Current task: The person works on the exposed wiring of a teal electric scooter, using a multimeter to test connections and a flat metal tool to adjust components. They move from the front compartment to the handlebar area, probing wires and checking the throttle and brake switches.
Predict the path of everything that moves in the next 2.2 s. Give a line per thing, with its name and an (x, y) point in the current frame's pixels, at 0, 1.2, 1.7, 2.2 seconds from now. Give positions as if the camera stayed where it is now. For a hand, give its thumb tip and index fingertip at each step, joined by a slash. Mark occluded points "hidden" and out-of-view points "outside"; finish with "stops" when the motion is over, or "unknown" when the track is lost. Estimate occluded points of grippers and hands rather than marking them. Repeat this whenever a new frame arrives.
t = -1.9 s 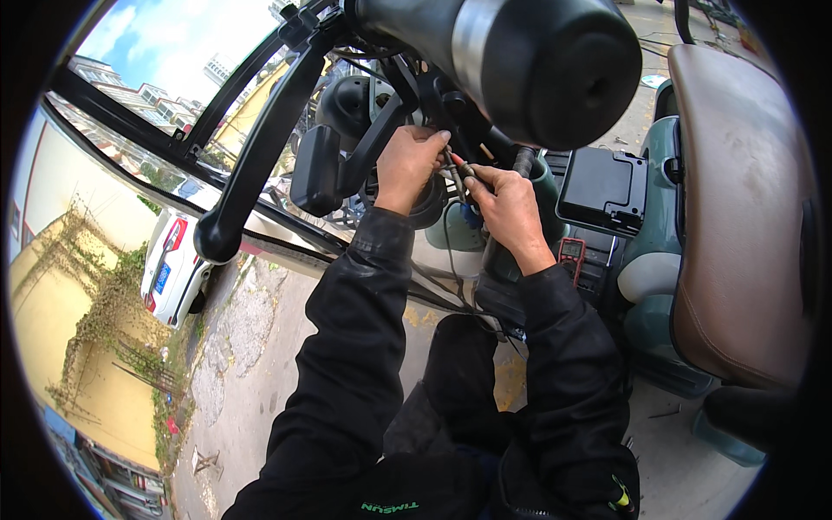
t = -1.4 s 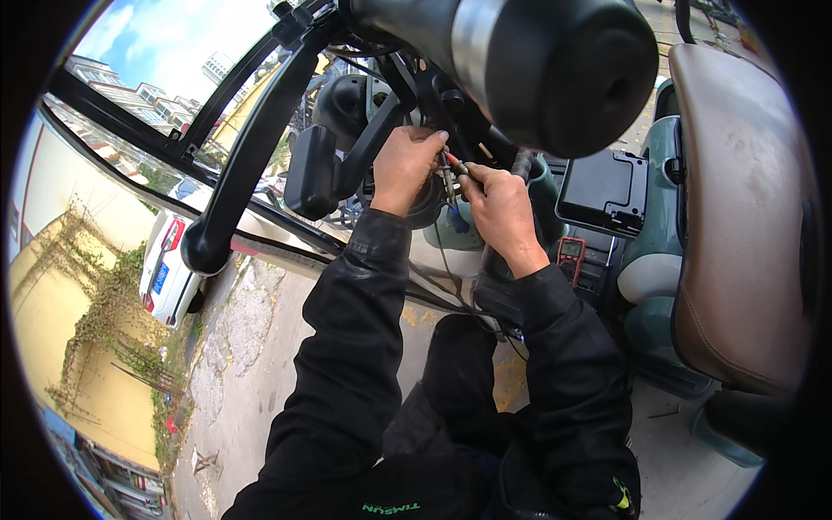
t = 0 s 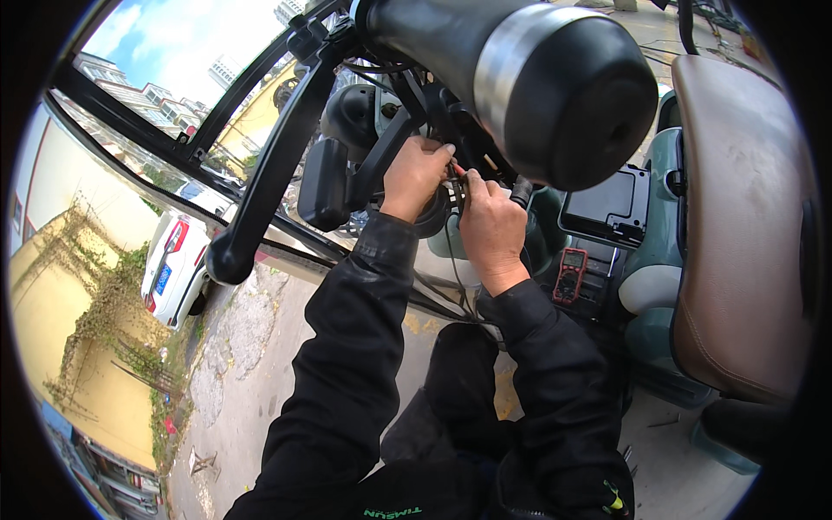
wire bundle with connectors and test probes: (455, 179) (458, 179) (438, 150) (438, 150)
black scooter handlebar: (449, 39) (449, 39) (449, 39) (397, 37)
left hand: (450, 147)/(443, 154) (448, 180)/(445, 160) (600, 171)/(633, 177) (387, 158)/(296, 123)
right hand: (470, 187)/(473, 175) (497, 182)/(502, 172) (589, 93)/(601, 74) (631, 55)/(653, 52)

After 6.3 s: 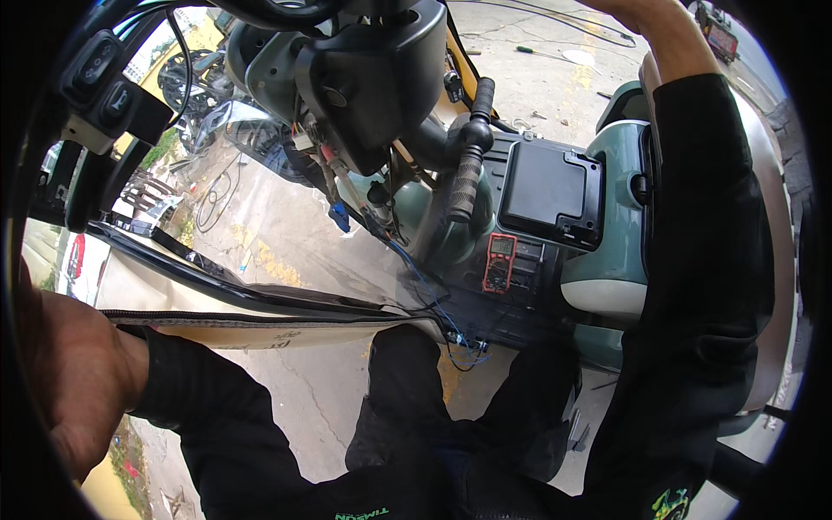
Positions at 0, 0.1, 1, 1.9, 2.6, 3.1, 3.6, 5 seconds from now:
wire bundle with connectors and test probes: (334, 169) (334, 169) (334, 169) (334, 169) (334, 169) (334, 169) (334, 169) (353, 174)
black scooter handlebar: hidden hidden hidden hidden (328, 1) (354, 7) (349, 16) (319, 8)
right hand: outside outside (537, 40)/(529, 25) outside outside outside outside (353, 163)/(372, 166)

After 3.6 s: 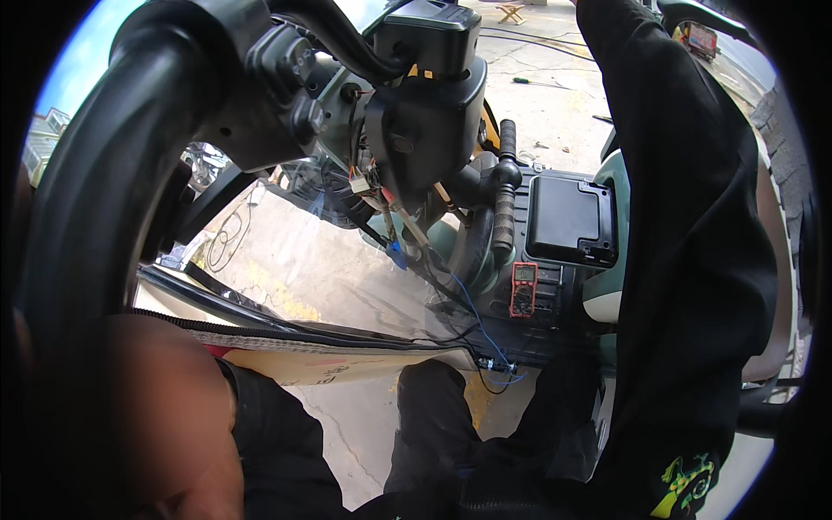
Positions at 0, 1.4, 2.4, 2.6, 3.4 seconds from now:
wire bundle with connectors and test probes: (387, 208) (395, 214) (403, 199) (399, 198) (419, 194)
right hand: outside (402, 203)/(418, 205) (396, 200)/(392, 206) (393, 200)/(389, 205) (427, 191)/(415, 196)

